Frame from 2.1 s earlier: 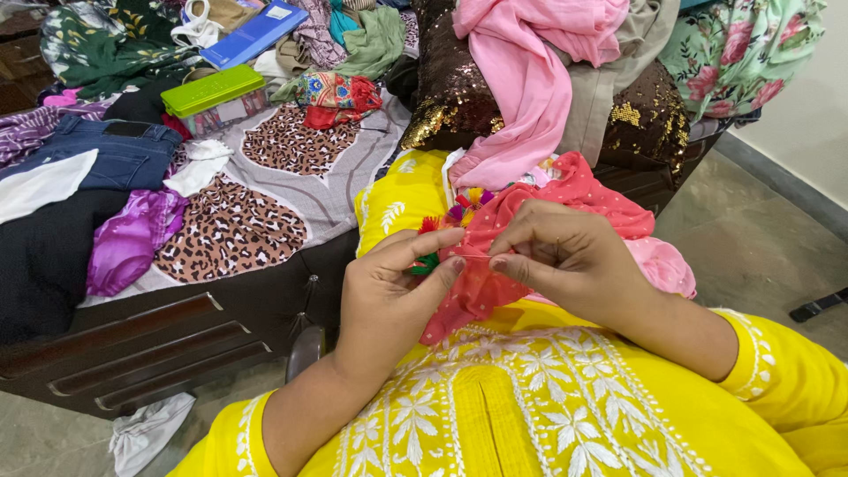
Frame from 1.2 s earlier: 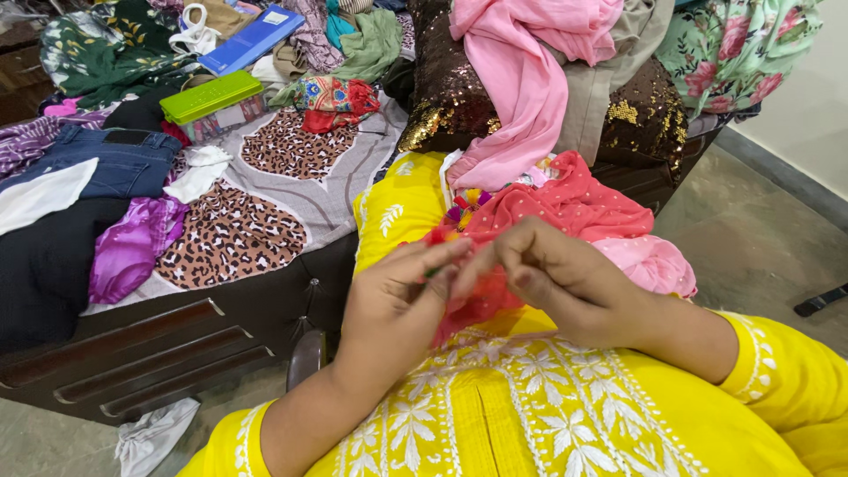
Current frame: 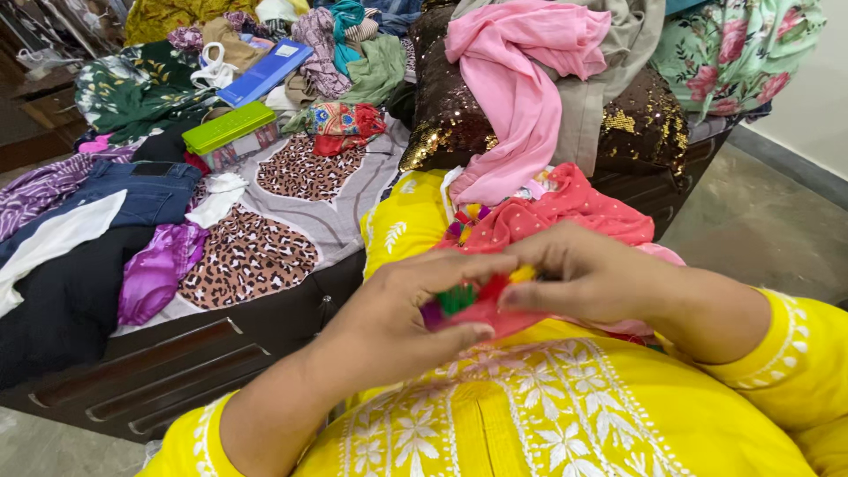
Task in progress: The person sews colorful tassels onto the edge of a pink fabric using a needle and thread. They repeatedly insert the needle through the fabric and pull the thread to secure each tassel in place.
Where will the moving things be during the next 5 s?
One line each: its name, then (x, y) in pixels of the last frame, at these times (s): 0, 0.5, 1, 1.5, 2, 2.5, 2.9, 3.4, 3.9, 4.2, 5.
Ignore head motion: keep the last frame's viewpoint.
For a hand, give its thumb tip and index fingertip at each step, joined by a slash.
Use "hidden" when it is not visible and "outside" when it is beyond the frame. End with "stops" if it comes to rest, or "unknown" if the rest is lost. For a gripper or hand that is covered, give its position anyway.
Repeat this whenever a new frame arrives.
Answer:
coral-pink dotted scarf with colorful tassels: (537, 232) (521, 214) (502, 204) (516, 255) (676, 226) (654, 236) (613, 232) (630, 247) (565, 278) (542, 265) (528, 278)
sewing needle with thread: hidden (840, 43) outside hidden hidden hidden hidden hidden hidden hidden hidden
left hand: (486, 337)/(509, 262) (351, 240)/(359, 216) (214, 232)/(183, 195) (359, 319)/(376, 251) (694, 231)/(644, 120) (588, 197)/(608, 204) (552, 194)/(560, 197) (557, 230)/(582, 232) (544, 253)/(563, 264) (516, 248)/(537, 250) (513, 261)/(504, 262)
right hand: (508, 302)/(481, 290) (735, 65)/(721, 79) outside (680, 77)/(673, 92) (682, 133)/(682, 136) (777, 92)/(777, 86) (714, 75)/(708, 94) (679, 122)/(678, 136) (564, 173)/(558, 151) (574, 262)/(578, 242) (552, 267)/(547, 275)

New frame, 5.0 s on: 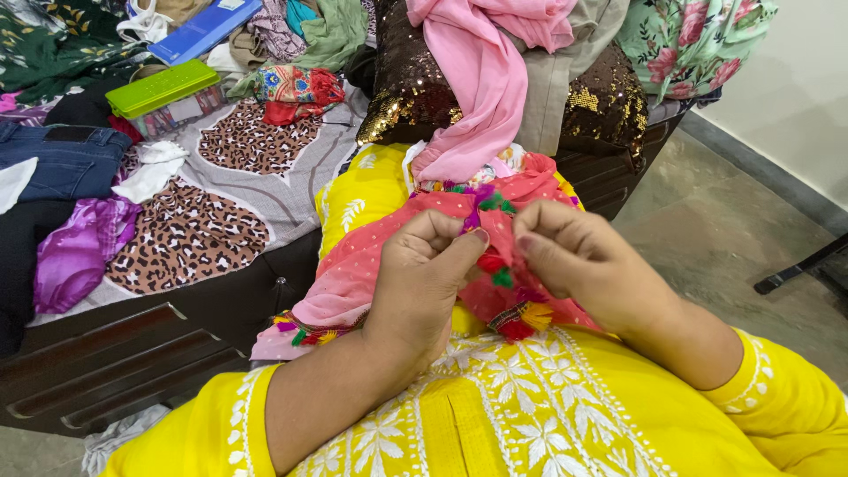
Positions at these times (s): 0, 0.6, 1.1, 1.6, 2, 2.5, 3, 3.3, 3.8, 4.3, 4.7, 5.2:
coral-pink dotted scarf with colorful tassels: (497, 252) (512, 271) (507, 256) (511, 260) (513, 255) (516, 250) (523, 251) (525, 252) (522, 247) (509, 248) stops
sewing needle with thread: hidden hidden hidden hidden hidden (523, 247) (527, 250) (526, 256) (530, 276) (528, 284) (527, 262) (528, 262)
left hand: (482, 234)/(472, 236) (507, 256)/(502, 220) (485, 235)/(492, 206) (493, 243)/(495, 217) (495, 246)/(491, 212) (511, 266)/(502, 201) (517, 277)/(510, 208) (520, 280)/(514, 210) (523, 291)/(521, 218) (497, 280)/(480, 188) (504, 292)/(496, 193) (506, 293)/(500, 196)
right hand: (521, 240)/(515, 249) (526, 245)/(516, 244) (530, 245)/(522, 247) (540, 229)/(526, 207) (586, 240)/(549, 206) (583, 247)/(551, 228) (585, 253)/(558, 233) (588, 252)/(556, 235) (561, 270)/(545, 258) (578, 272)/(558, 259) (575, 263)/(555, 246) (579, 263)/(558, 244)

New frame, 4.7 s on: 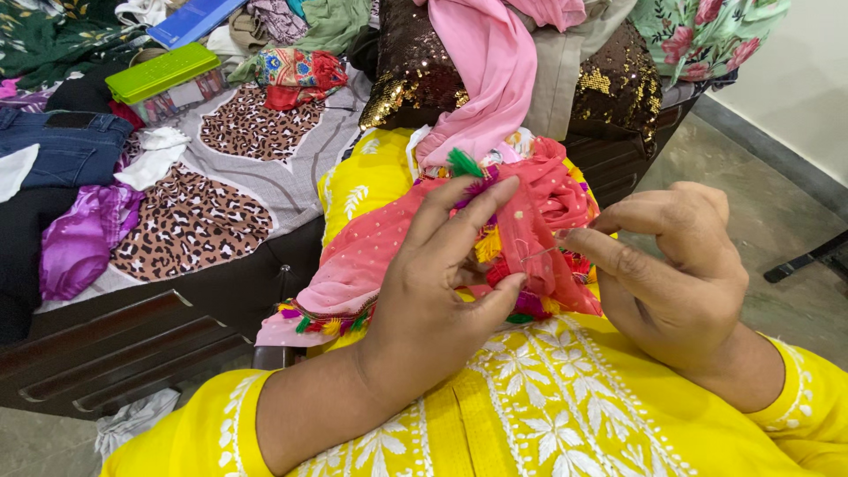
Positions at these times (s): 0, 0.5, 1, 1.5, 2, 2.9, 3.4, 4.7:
coral-pink dotted scarf with colorful tassels: (527, 238) (526, 239) (525, 240) (528, 239) (528, 239) (507, 225) stops
sewing needle with thread: (541, 252) (542, 251) (544, 254) (543, 258) (536, 297) hidden hidden hidden
left hand: (516, 282)/(511, 178) (519, 283)/(515, 181) (521, 286)/(515, 183) (524, 290)/(517, 182) (513, 291)/(521, 190) (505, 250)/(475, 157) (498, 249)/(468, 153) (502, 250)/(468, 157)
right hand: (591, 253)/(572, 235) (596, 253)/(575, 233) (589, 252)/(574, 234) (594, 247)/(571, 233) (574, 271)/(558, 265) (529, 270)/(541, 261) (545, 249)/(538, 245) (546, 244)/(535, 243)

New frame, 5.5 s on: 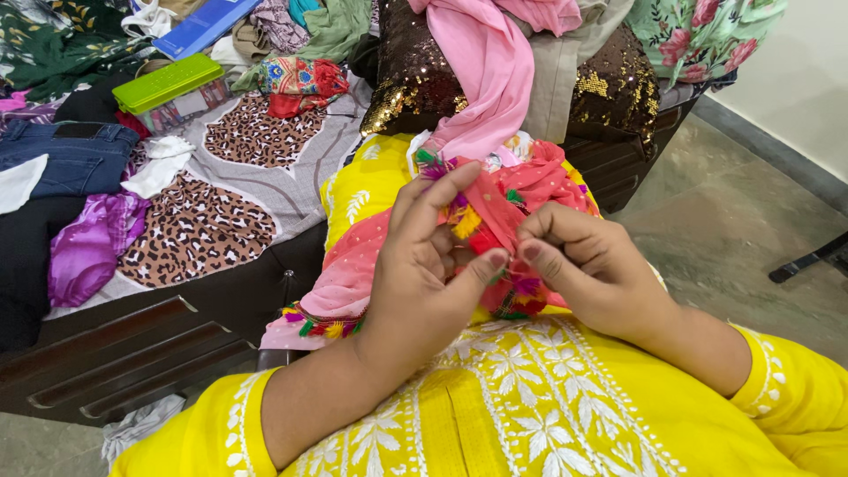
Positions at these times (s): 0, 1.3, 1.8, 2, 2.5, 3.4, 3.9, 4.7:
coral-pink dotted scarf with colorful tassels: (501, 225) (519, 228) (518, 231) (520, 236) (524, 237) (518, 249) (513, 237) (485, 230)
left hand: (501, 257)/(474, 163) (504, 285)/(509, 176) (509, 286)/(506, 176) (499, 273)/(476, 169) (520, 270)/(517, 230) (495, 249)/(505, 236) (501, 257)/(506, 241) (411, 235)/(425, 232)
right hand: (532, 251)/(524, 257) (532, 264)/(542, 245) (538, 252)/(535, 246) (564, 231)/(553, 231) (562, 234)/(552, 226) (553, 237)/(545, 230) (539, 266)/(524, 244) (521, 279)/(513, 255)

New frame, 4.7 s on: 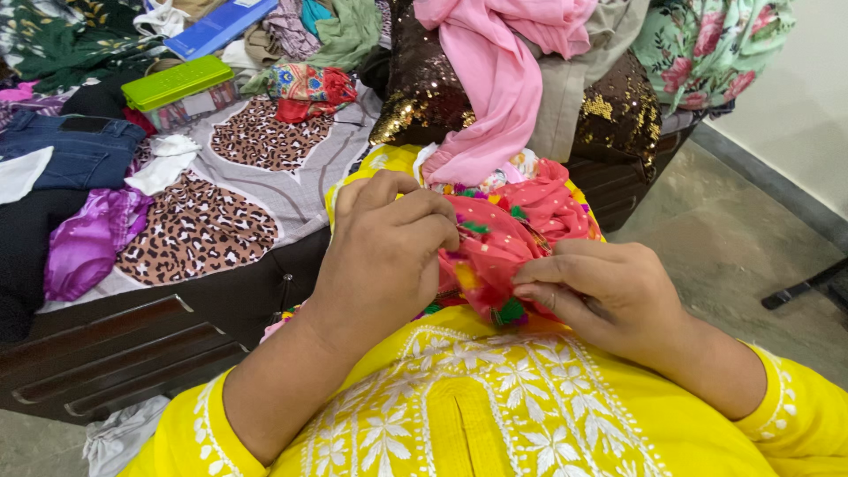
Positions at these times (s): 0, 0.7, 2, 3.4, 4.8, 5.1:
coral-pink dotted scarf with colorful tassels: (501, 245) (512, 253) (522, 262) (519, 258) (491, 282) (492, 284)
sewing needle with thread: (553, 299) hidden (583, 284) hidden (534, 173) (535, 171)
left hand: (428, 246)/(443, 244) (481, 264)/(467, 213) (482, 274)/(475, 220) (481, 273)/(474, 200) (473, 260)/(450, 238) (467, 269)/(475, 253)
right hand: (532, 295)/(526, 271) (514, 351)/(488, 329) (562, 261)/(555, 240) (603, 223)/(596, 201) (481, 213)/(476, 212) (482, 215)/(478, 208)

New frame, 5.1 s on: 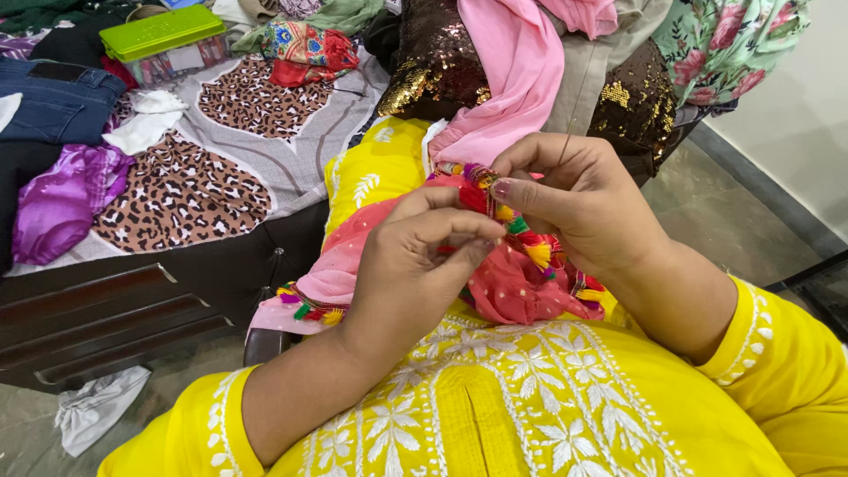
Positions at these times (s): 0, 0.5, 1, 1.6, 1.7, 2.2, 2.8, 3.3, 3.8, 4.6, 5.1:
coral-pink dotted scarf with colorful tassels: (510, 265) (510, 262) (508, 269) (503, 276) (499, 274) (472, 229) (501, 214) (530, 252) (528, 251) (520, 250) (520, 256)
sewing needle with thread: (566, 148) (533, 193) (505, 234) (495, 251) (496, 261) (528, 298) (542, 264) (554, 237) (543, 241) (525, 249) (515, 250)
left hand: (486, 248)/(496, 232) (489, 253)/(494, 201) (496, 262)/(506, 203) (494, 264)/(511, 216) (486, 263)/(513, 223) (502, 287)/(521, 250) (501, 278)/(542, 243) (514, 250)/(509, 164) (497, 251)/(504, 191) (506, 271)/(511, 191) (509, 274)/(509, 190)
right hand: (504, 192)/(500, 185) (574, 232)/(529, 194) (553, 246)/(526, 223) (534, 263)/(522, 253) (521, 267)/(526, 264) (535, 306)/(560, 297) (553, 267)/(571, 261) (588, 229)/(575, 229) (570, 248)/(563, 243) (561, 244)/(547, 236) (563, 246)/(545, 234)

